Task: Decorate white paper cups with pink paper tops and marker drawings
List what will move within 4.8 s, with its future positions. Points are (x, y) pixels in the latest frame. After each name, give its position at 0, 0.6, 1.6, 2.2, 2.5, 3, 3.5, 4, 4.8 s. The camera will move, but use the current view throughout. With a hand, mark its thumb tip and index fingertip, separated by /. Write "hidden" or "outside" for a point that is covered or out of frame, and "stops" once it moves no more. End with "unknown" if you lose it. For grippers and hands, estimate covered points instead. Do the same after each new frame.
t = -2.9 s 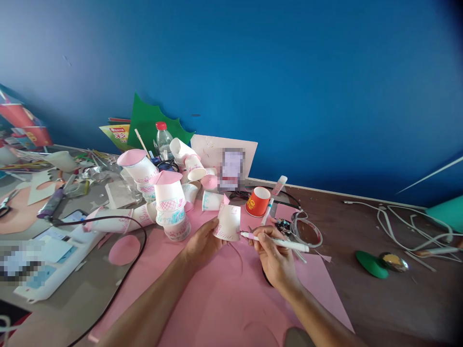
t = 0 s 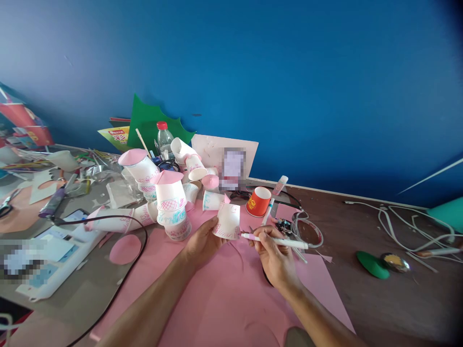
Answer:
left hand: (220, 217)/(228, 215) (221, 217)/(230, 216) (218, 212)/(230, 213) (229, 228)/(236, 211) stops
right hand: (262, 232)/(257, 239) (262, 231)/(258, 239) (264, 234)/(256, 222) (278, 235)/(262, 224) (258, 238)/(252, 237) (255, 239)/(250, 239) (260, 235)/(257, 232) (257, 236)/(252, 235) (260, 236)/(254, 235)

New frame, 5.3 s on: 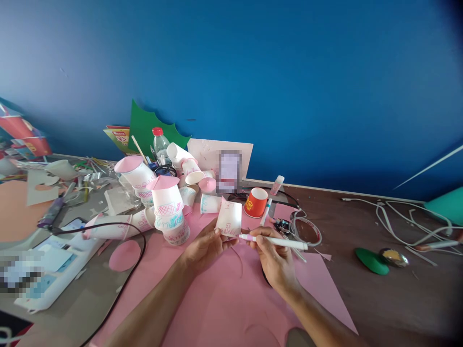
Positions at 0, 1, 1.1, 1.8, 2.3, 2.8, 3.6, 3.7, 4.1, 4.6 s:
right hand: (259, 236)/(253, 236) (258, 238)/(252, 237) (257, 238)/(251, 237) (262, 234)/(258, 233) (258, 239)/(252, 234) (264, 232)/(259, 229) (254, 238)/(248, 238) (254, 238)/(248, 238) (255, 236)/(249, 235) (254, 236)/(249, 234)

